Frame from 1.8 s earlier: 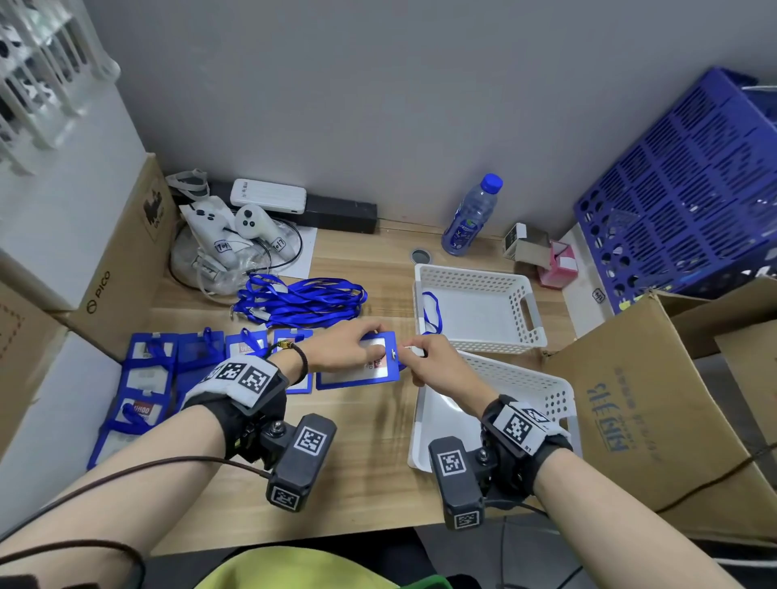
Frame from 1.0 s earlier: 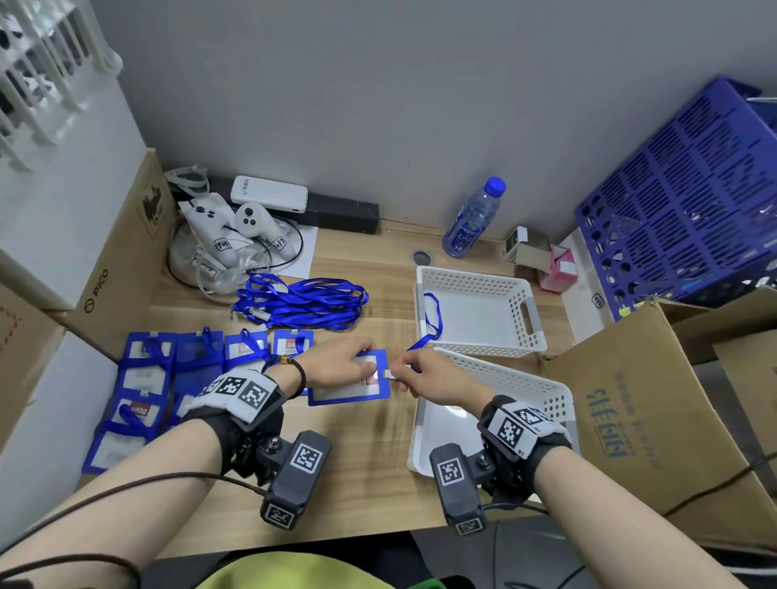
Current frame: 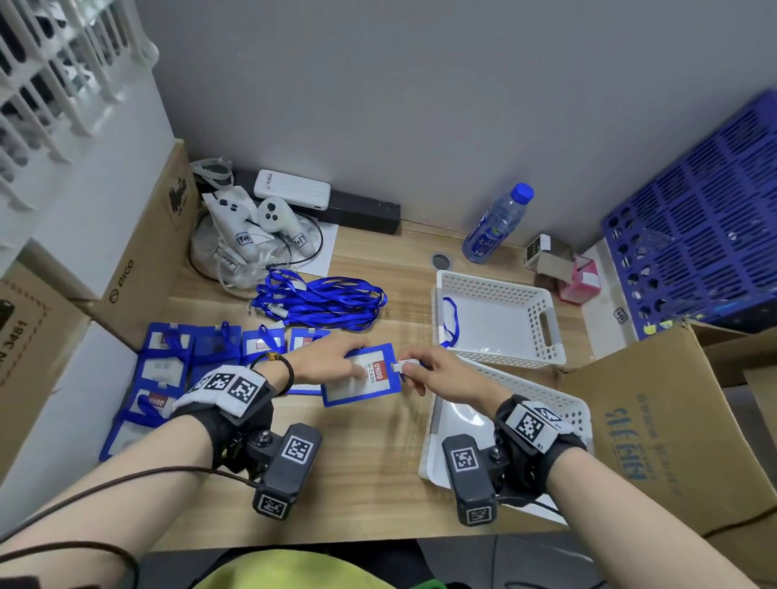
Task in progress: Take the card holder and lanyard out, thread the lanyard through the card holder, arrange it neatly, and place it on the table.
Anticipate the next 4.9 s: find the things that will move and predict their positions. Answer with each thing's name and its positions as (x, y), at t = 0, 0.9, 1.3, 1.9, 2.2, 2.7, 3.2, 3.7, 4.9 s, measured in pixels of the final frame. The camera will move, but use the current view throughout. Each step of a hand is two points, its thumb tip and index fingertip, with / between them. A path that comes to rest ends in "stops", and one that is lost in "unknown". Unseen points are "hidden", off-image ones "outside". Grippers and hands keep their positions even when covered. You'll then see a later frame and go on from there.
blue card holder: (362, 375) (383, 365) (389, 346) (380, 384) (372, 323) (358, 324) (375, 354) (356, 341) (371, 350)
single blue lanyard: (452, 325) (376, 354) (402, 369) (385, 366) (370, 323) (360, 328) (388, 357) (357, 320) (372, 342)
left hand: (367, 371)/(363, 367) (365, 359)/(393, 353) (386, 345)/(389, 339) (382, 377)/(380, 372) (368, 324)/(375, 316) (353, 318)/(347, 315) (394, 348)/(390, 343) (362, 324)/(357, 333) (382, 353)/(387, 339)
right hand: (402, 364)/(391, 372) (387, 321)/(395, 346) (407, 348)/(409, 365) (397, 310)/(415, 338) (399, 332)/(406, 354) (382, 346)/(386, 369) (374, 336)/(385, 352) (365, 323)/(369, 325) (383, 332)/(379, 335)

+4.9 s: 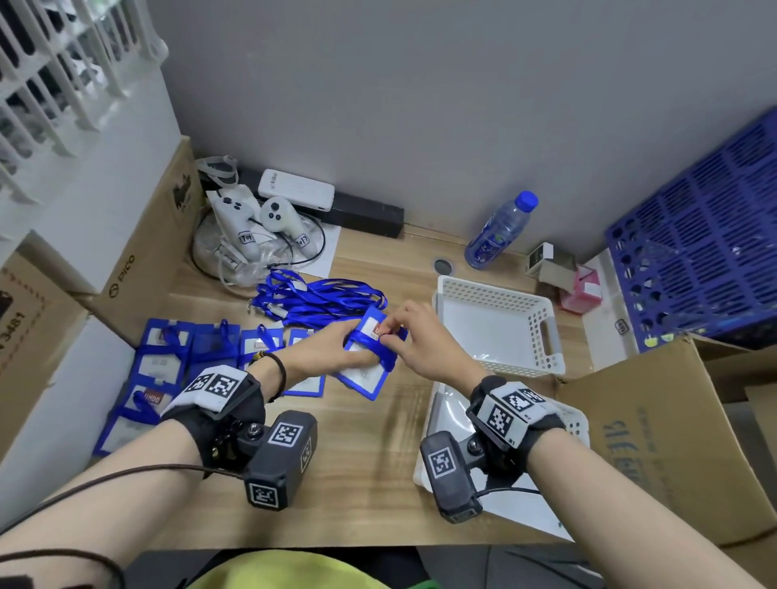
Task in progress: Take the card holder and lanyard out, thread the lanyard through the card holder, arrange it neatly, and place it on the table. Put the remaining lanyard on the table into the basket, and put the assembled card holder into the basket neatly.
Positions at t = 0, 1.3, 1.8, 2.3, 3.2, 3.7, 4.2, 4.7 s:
blue card holder: (369, 353) (272, 428) (250, 426) stops
single blue lanyard: (370, 346) (275, 417) (251, 415) (258, 415) stops
bundle of blue lanyards: (319, 300) (319, 300) (319, 300) (319, 300) (344, 291) (327, 295) (326, 301) (348, 278)
left hand: (380, 357)/(387, 343) (226, 387)/(239, 385) (206, 399)/(223, 390) (297, 341)/(302, 350) (337, 301)/(333, 302) (317, 312)/(321, 271) (326, 323)/(327, 278) (327, 290)/(341, 278)
right hand: (382, 336)/(378, 339) (292, 391)/(293, 392) (263, 392)/(262, 383) (356, 364)/(352, 359) (369, 325)/(363, 315) (346, 331)/(342, 274) (344, 308)/(342, 302) (368, 284)/(368, 281)

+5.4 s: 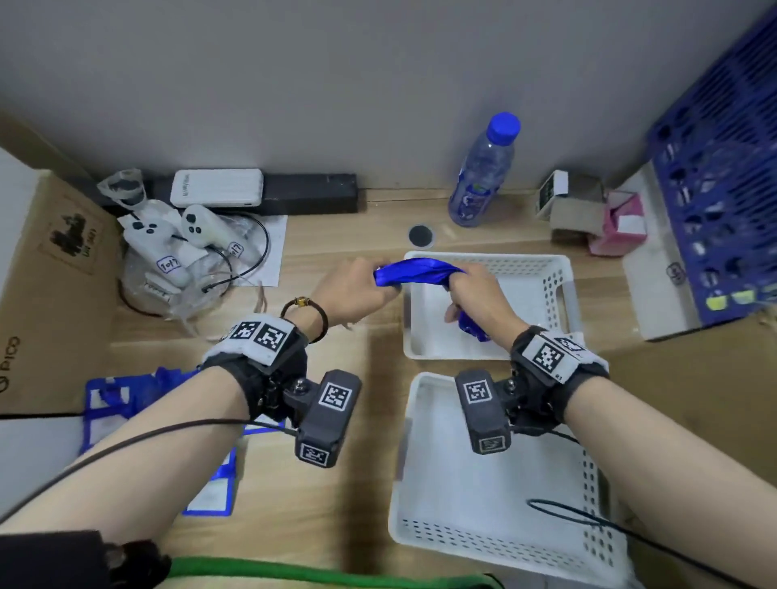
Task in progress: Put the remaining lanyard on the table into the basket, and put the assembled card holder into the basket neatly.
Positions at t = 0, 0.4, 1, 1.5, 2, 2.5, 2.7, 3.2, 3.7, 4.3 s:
bundle of blue lanyards: (420, 273) (492, 269) (492, 314) stops
blue card holder with wrapped lanyard: (259, 393) (259, 393) (259, 393) (259, 393) (259, 393) (258, 400) (263, 398) (390, 384) (553, 456) (560, 433)
blue card holder with wrapped lanyard: (214, 397) (214, 397) (214, 397) (214, 397) (214, 397) (215, 406) (214, 405) (333, 380) (495, 446) (496, 445)
left hand: (395, 287)/(390, 288) (488, 284)/(479, 260) (429, 312)/(435, 317) (241, 362)/(251, 360) (198, 380)/(200, 353) (209, 374)/(215, 366) (213, 369)/(219, 367) (335, 342)/(347, 340) (504, 412)/(514, 414) (477, 435)/(480, 414)
right hand: (459, 292)/(448, 292) (517, 286)/(522, 261) (470, 318)/(469, 309) (320, 364)/(316, 370) (287, 385)/(288, 372) (269, 374)/(276, 363) (276, 369)/(273, 363) (403, 356)/(390, 347) (575, 443)/(562, 429) (517, 469)/(509, 471)

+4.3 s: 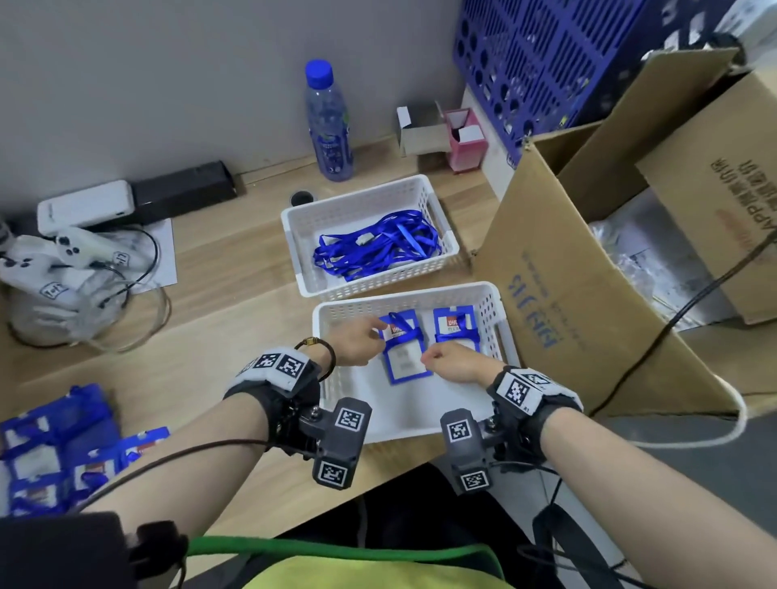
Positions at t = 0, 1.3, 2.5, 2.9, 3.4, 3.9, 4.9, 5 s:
blue card holder with wrapped lanyard: (404, 346) (425, 342) (434, 323) stops
solid blue card holder with wrapped lanyard: (85, 419) (85, 419) (69, 427) (108, 403) (244, 341) (252, 346) (356, 314) (393, 322)
blue card holder with wrapped lanyard: (33, 447) (33, 447) (31, 434) (43, 422) (201, 368) (215, 364) (311, 317) (339, 321)
left hand: (382, 342)/(386, 327) (392, 340)/(404, 340) (44, 418)/(59, 410) (80, 393)/(99, 387) (210, 333)/(226, 327) (210, 347)/(194, 337) (291, 282)/(298, 282) (324, 285)/(330, 286)
right hand: (427, 360)/(427, 368) (412, 324)/(408, 328) (100, 403)/(95, 410) (138, 381)/(127, 391) (268, 323)/(257, 330) (267, 329)/(258, 338) (369, 281)/(351, 291) (404, 290)/(391, 300)

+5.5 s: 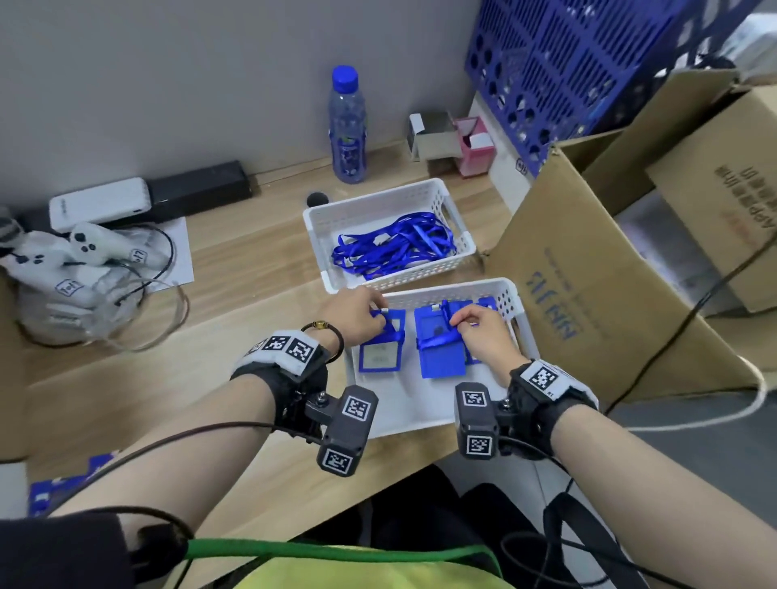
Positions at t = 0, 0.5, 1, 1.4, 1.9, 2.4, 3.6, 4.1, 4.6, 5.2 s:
blue card holder: (168, 479) (168, 479) (168, 479) (168, 479) (156, 481) (194, 457) (281, 389) (277, 400) (248, 378) (478, 341)
single blue lanyard: hidden hidden hidden hidden (197, 450) (230, 430) (299, 383) (296, 395) (269, 363) (466, 330)
solid blue card holder with wrapped lanyard: (439, 341) (416, 338) (412, 331) stops
blue card holder with wrapped lanyard: hidden hidden (57, 508) (57, 508) (88, 492) (156, 464) (205, 429) (201, 446) (171, 409) (377, 344)
blue card holder with wrapped lanyard: hidden hidden (119, 481) (119, 481) (119, 481) (168, 454) (249, 414) (242, 425) (209, 373) (427, 324)
left hand: (380, 314)/(386, 306) (360, 316)/(378, 305) (308, 314)/(316, 328) (131, 368)/(150, 390) (64, 505)/(38, 466) (161, 459)/(114, 430) (201, 392)/(217, 377) (208, 401)/(210, 404) (158, 359)/(164, 357) (400, 295)/(399, 301)
right hand: (466, 325)/(450, 325) (437, 319)/(424, 317) (380, 309)/(375, 315) (215, 325)/(217, 362) (154, 440)/(184, 397) (198, 420)/(204, 387) (289, 368)/(290, 346) (280, 369)/(278, 370) (258, 343)/(245, 354) (473, 310)/(469, 306)

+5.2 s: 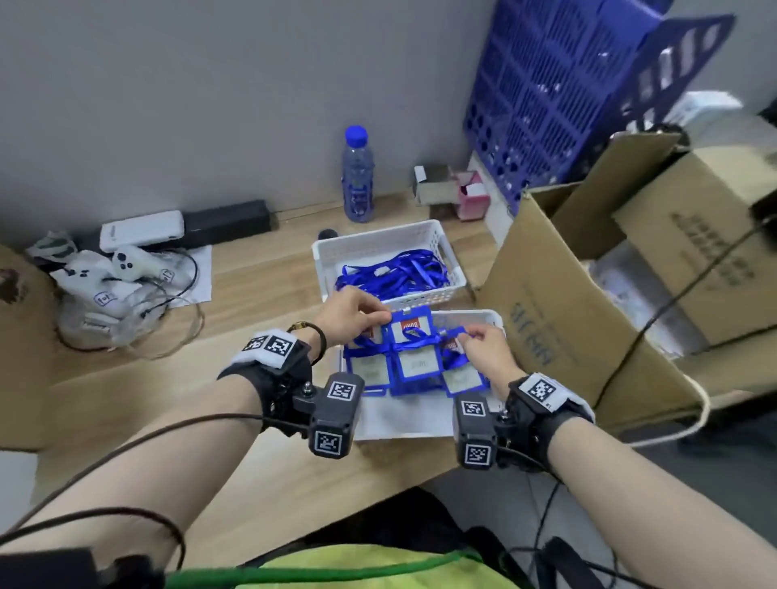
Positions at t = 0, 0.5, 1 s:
blue card holder: (460, 364) (480, 380) (468, 390)
single blue lanyard: (455, 358) (468, 377) (458, 383)
blue card holder with wrapped lanyard: (368, 362) (401, 397) (386, 398)
blue card holder with wrapped lanyard: (415, 346) (432, 395) (418, 397)
left hand: (389, 317)/(388, 322) (416, 362)/(414, 365) (390, 364)/(390, 347)
right hand: (460, 336)/(457, 334) (485, 361)/(484, 361) (475, 375)/(475, 348)

